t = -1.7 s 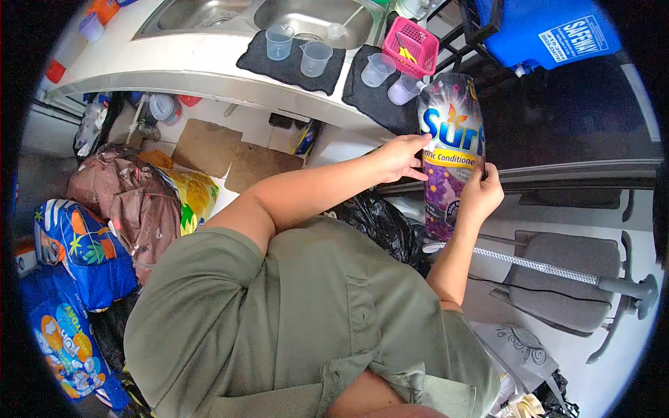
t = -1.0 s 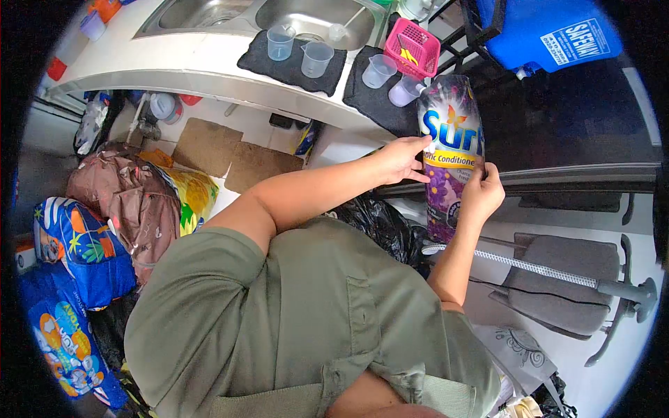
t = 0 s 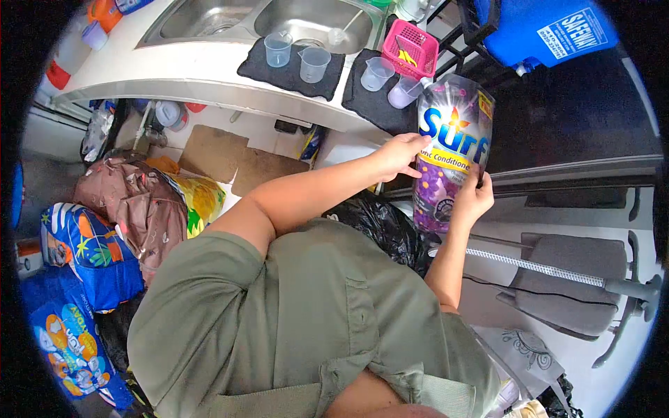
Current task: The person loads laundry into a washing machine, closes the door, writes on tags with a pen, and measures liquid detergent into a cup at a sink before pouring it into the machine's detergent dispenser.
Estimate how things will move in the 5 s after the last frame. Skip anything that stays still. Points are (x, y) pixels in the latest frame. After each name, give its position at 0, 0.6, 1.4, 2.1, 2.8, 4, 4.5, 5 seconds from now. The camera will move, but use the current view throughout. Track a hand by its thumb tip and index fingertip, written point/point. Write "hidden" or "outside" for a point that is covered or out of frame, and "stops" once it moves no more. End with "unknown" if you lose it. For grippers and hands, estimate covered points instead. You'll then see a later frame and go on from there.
Surf fabric conditioner pouch: (450, 154) (450, 141) (445, 145) (349, 209) (347, 162) (291, 182) (289, 187) (318, 182)
left hand: (429, 137)/(432, 145) (438, 55)/(434, 62) (426, 66)/(414, 69) (342, 200)/(336, 195) (340, 193)/(343, 184) (250, 204)/(246, 202) (253, 206)/(250, 205) (270, 211)/(268, 211)
right hand: (475, 165)/(471, 170) (476, 171)/(467, 174) (481, 163)/(476, 158) (360, 232)/(369, 225) (397, 204)/(404, 200) (279, 171)/(278, 166) (278, 169)/(279, 165) (328, 181)/(330, 182)

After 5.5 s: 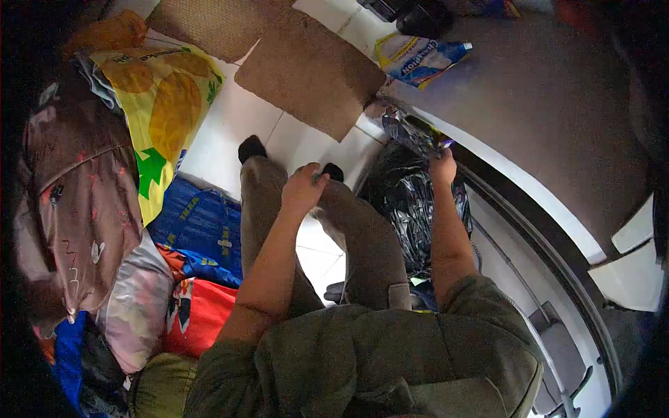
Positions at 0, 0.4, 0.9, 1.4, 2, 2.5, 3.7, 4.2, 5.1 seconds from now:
Surf fabric conditioner pouch: (410, 129) (413, 144) stops
small measuring cup of lilac liquid: (639, 269) (639, 269) (631, 274) (640, 320) hidden hidden hidden (639, 313) hidden
left hand: (326, 175)/(315, 164) (280, 222)/(268, 200) unknown
right hand: (433, 155)/(442, 149) (459, 268)/(464, 261) (641, 301)/(636, 300) unknown

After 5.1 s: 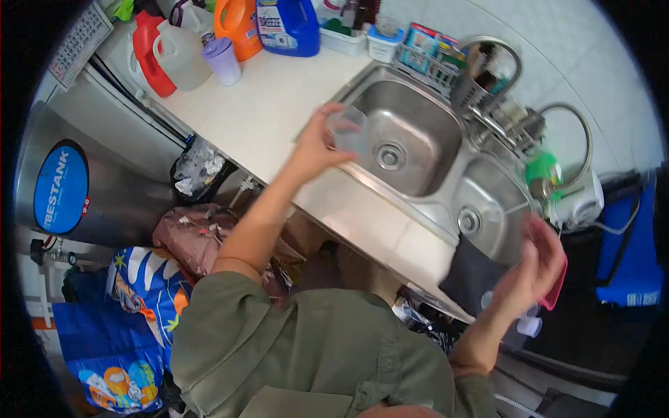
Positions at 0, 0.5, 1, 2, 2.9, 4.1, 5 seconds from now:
clear spouted detergent measuring cup: (348, 131) (229, 73) (258, 73) (345, 80) (329, 71) (264, 52) (443, 72)
blue Breeze detergent bottle: (287, 25) (282, 21) (318, 36) (394, 94) (383, 91) (297, 19) (289, 14)
left hand: (355, 157)/(343, 110) (227, 78)/(235, 61) (271, 86)/(244, 68) (352, 96)/(328, 69) (341, 87)/(313, 62) (277, 62)/(254, 44) (447, 89)/(434, 58)
right hand: (526, 242)/(545, 224) (301, 9)/(315, 4) (338, 14)/(350, 6) (424, 73)/(417, 52) (411, 65)/(407, 44) (302, 15)/(314, 9) (474, 101)/(475, 100)

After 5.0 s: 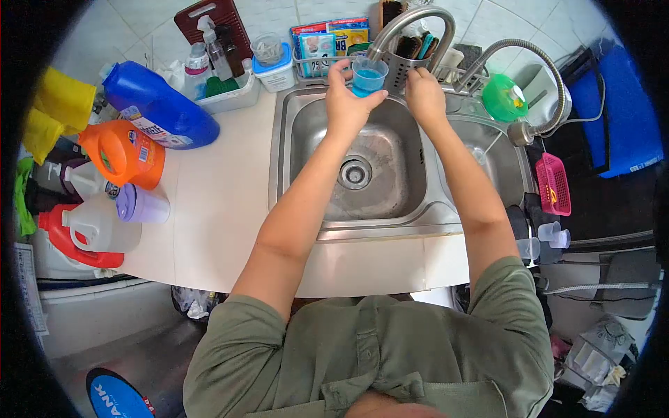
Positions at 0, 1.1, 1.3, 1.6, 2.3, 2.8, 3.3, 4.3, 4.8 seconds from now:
clear spouted detergent measuring cup: (368, 76) (436, 163) (455, 188) (474, 221) (514, 253) stops
thin stirring stick: (491, 143) (498, 146) (492, 148) (511, 169) (560, 239) (535, 257) (537, 250) (562, 250) (493, 160)
left hand: (384, 95)/(347, 64) (445, 182)/(420, 139) (461, 207)/(442, 165) (473, 238)/(462, 198) (510, 264)/(509, 235) (506, 267)/(513, 232) (506, 266)/(512, 234) (505, 266)/(510, 234) (459, 271)/(449, 232)
right hand: (412, 83)/(412, 80) (491, 153)/(493, 155) (496, 146)/(494, 149) (492, 137)/(493, 138) (565, 227)/(564, 225) (537, 250)/(535, 247) (538, 245)/(537, 243) (579, 240)/(573, 240) (501, 151)/(501, 153)

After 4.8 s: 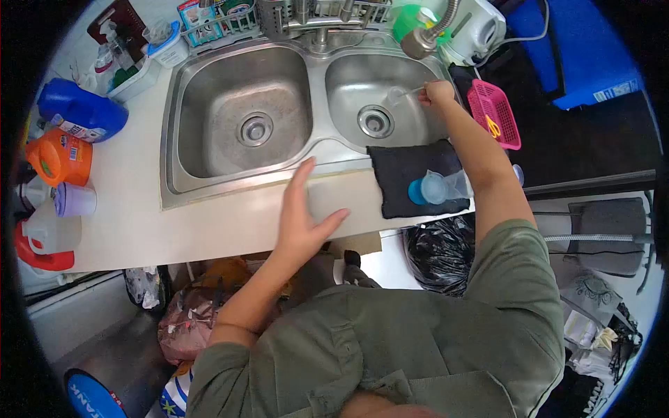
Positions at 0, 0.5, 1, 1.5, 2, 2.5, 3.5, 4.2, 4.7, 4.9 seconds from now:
clear spouted detergent measuring cup: (429, 189) (429, 189) (429, 188) (436, 192) (492, 292) (504, 396) outside outside outside outside
left hand: (342, 213)/(312, 162) (266, 194)/(235, 161) (75, 187)/(58, 196) unknown
right hand: (420, 82)/(422, 85) (495, 141)/(503, 140) (414, 195)/(447, 188) (417, 194)/(451, 188) (482, 301)/(506, 294) (501, 392)/(507, 398) outside outside outside outside

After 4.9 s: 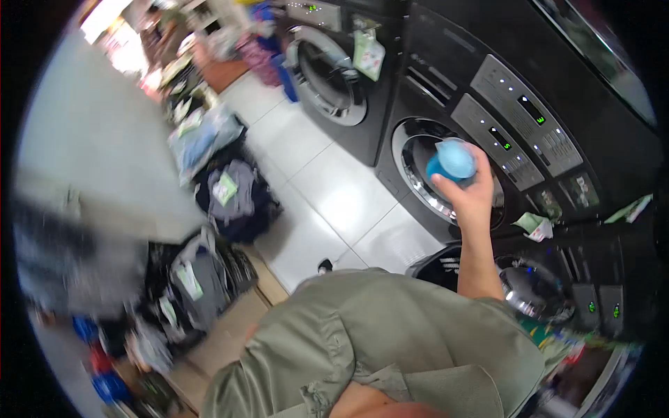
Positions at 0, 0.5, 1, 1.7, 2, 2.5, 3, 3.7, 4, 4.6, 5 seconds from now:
clear spouted detergent measuring cup: (451, 163) (347, 42) outside outside outside (258, 1) outside outside (252, 1) outside outside
washing machine detergent drawer: hidden outside (275, 2) (251, 11) stops
left hand: (263, 305)/(264, 311) (254, 66)/(256, 67) (270, 6)/(275, 6) (237, 27)/(243, 22) (224, 28)/(229, 27) (219, 25)/(222, 23) (229, 15)/(226, 5) (230, 16)/(225, 7) (230, 16)/(226, 7) (231, 17)/(227, 6) (236, 15)/(231, 1)
right hand: (435, 176)/(459, 145) (334, 52)/(354, 35) (273, 6)/outside outside (255, 2)/outside (253, 3)/outside outside outside (248, 3)/outside outside outside

